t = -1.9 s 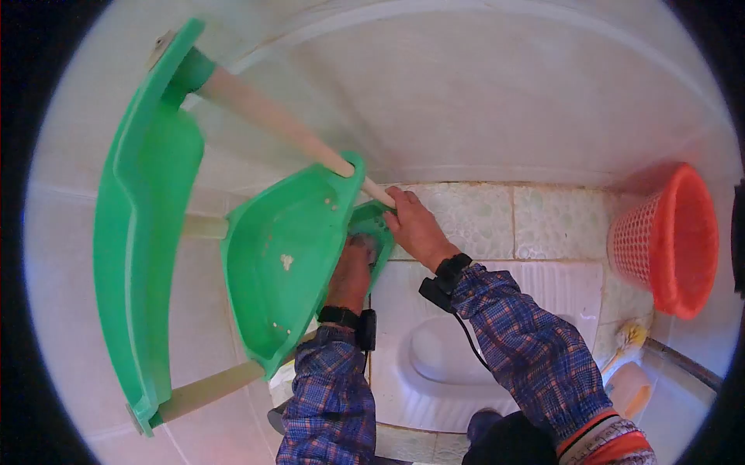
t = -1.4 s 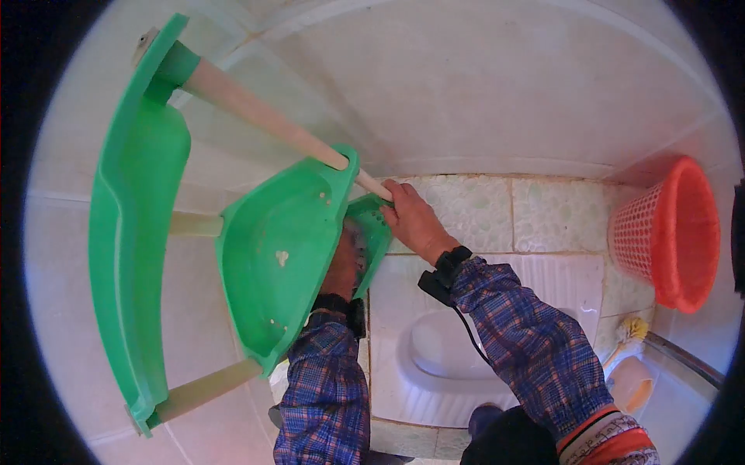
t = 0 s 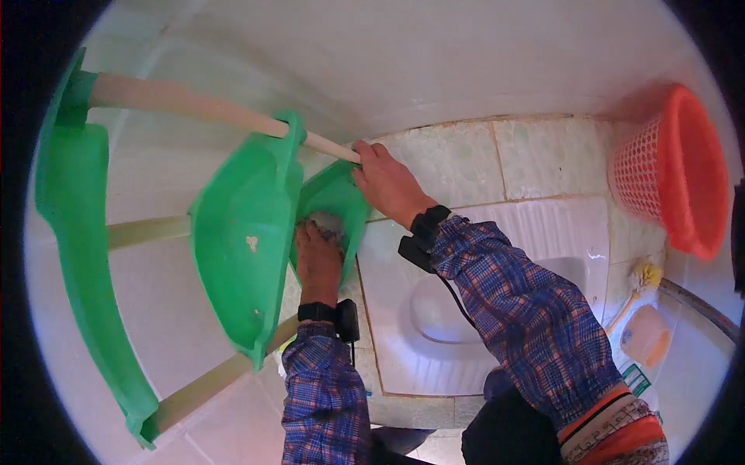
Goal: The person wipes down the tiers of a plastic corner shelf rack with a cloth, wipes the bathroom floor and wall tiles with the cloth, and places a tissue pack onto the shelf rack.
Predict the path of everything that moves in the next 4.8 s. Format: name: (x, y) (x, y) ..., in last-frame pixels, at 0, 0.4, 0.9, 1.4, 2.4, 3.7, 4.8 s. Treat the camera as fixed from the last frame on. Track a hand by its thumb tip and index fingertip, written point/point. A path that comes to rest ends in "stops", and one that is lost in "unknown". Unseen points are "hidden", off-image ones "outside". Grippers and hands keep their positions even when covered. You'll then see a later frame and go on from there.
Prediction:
grey cleaning cloth: (327, 228) (328, 192) (343, 194) (331, 221) (327, 225) (349, 216) (333, 191)
left hand: (330, 240)/(316, 224) (314, 188)/(299, 173) (323, 169)/(322, 165) (310, 234)/(303, 218) (316, 221)/(303, 213) (350, 218)/(351, 197) (357, 209)/(352, 186)

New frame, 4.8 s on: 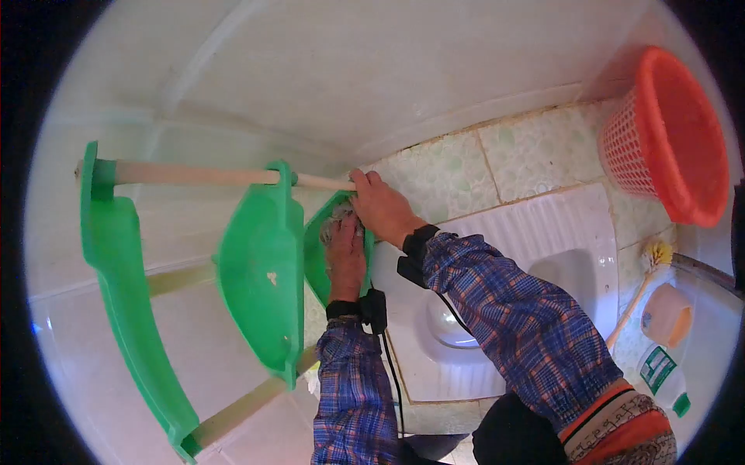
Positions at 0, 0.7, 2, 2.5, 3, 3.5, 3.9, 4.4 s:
grey cleaning cloth: (338, 222) (357, 284) (326, 273) (356, 271) (359, 265) (361, 259) (359, 261) (356, 263)
left hand: (361, 235)/(353, 215) (356, 281)/(349, 271) (342, 368)/(330, 359) (310, 343)/(311, 345) (305, 341)/(311, 351) (312, 341)/(310, 340) (311, 340)/(317, 352) (311, 339)/(317, 348)
right hand: (354, 197)/(356, 174) (354, 196)/(358, 175) (327, 270)/(305, 249) (325, 312)/(322, 309) (304, 294)/(305, 289) (292, 285)/(285, 279) (289, 262)/(280, 249) (304, 291)/(299, 285)

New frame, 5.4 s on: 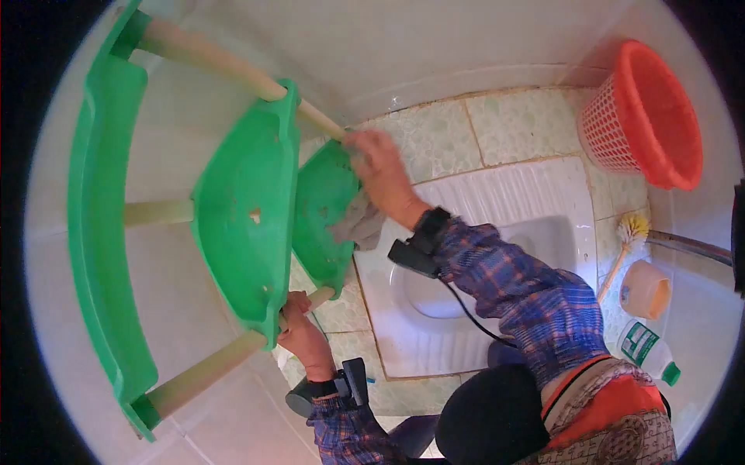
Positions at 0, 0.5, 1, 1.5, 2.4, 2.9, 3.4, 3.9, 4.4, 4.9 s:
grey cleaning cloth: (361, 221) (370, 280) (364, 257) (369, 234) (367, 229) (377, 192) (379, 209) (381, 169) (407, 174) (398, 164)
right hand: (359, 157)/(356, 135) (358, 241)/(338, 231) (357, 229)/(341, 219) (360, 196)/(346, 185) (342, 168)/(330, 157) (365, 140)/(358, 113) (337, 175)/(323, 166) (403, 142)/(399, 129) (436, 165)/(432, 135) (344, 175)/(334, 157)

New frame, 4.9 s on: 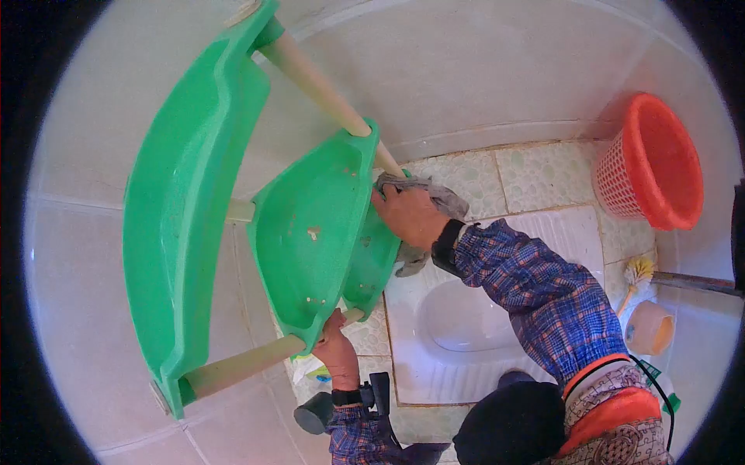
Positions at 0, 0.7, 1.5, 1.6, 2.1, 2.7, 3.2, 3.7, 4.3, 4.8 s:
green plastic three-tier corner shelf rack: (306, 229) (311, 229) (312, 226) (312, 226) (321, 225) stops
grey cleaning cloth: (435, 206) (421, 217) (424, 230) (426, 231) (439, 218) (446, 215) (438, 225) (438, 229) (423, 248) (417, 261)
left hand: (328, 313)/(333, 318) (326, 315)/(317, 302) (324, 310)/(325, 311) (324, 309)/(326, 311) (322, 310)/(324, 311) (321, 310)/(327, 318) (327, 311)/(321, 298) (321, 310)/(326, 311) (322, 309)/(327, 318) (323, 309)/(329, 310)
right hand: (388, 210)/(380, 193) (416, 223)/(405, 203) (424, 178)/(411, 147) (421, 183)/(406, 153) (457, 220)/(445, 206) (463, 160)/(457, 147) (430, 177)/(432, 173) (453, 197)/(451, 179) (421, 228)/(412, 218) (370, 312)/(368, 309)

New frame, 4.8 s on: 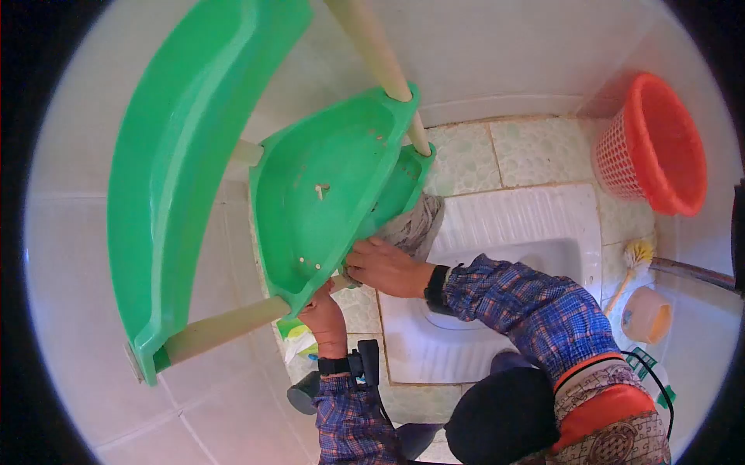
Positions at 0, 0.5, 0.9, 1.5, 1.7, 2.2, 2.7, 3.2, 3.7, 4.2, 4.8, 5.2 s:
grey cleaning cloth: (412, 228) (417, 223) (421, 216) (421, 217) (410, 227) (408, 231) (412, 229) (413, 225) (418, 213) (418, 224) (404, 252) (403, 165)
right hand: (363, 280)/(361, 277) (343, 259)/(340, 256) (347, 251)/(349, 252) (361, 260)/(363, 259) (371, 281)/(371, 278) (372, 290)/(362, 287) (371, 288)/(363, 286) (348, 268)/(344, 266) (436, 205)/(420, 199) (412, 234)/(404, 227) (421, 243)/(414, 230) (360, 187)/(361, 175)

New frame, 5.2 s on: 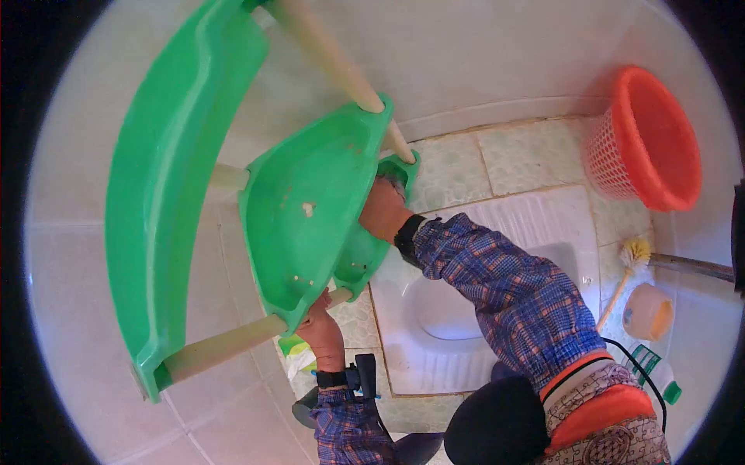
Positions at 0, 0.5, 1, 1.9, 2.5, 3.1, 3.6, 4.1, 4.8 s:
green plastic three-tier corner shelf rack: (302, 207) (300, 207) (302, 205) (303, 206) (303, 206) (302, 202) (301, 204) (301, 206) (316, 199)
grey cleaning cloth: (393, 180) (357, 261) (359, 253) (365, 231) (344, 268) (373, 198) (370, 205) (381, 207) (394, 209)
left hand: (314, 291)/(319, 301) (311, 293)/(317, 296) (311, 290)/(319, 296) (312, 292)/(318, 293) (308, 290)/(310, 284) (305, 289)/(305, 280) (306, 290)/(312, 288) (310, 290)/(316, 288) (315, 284)/(315, 275)
right hand: (352, 204)/(352, 193) (345, 240)/(347, 234) (351, 221)/(351, 211) (355, 204)/(332, 191) (319, 248)/(306, 228) (353, 182)/(337, 163) (378, 200)/(371, 181) (346, 255)/(341, 241) (403, 215)/(395, 207)

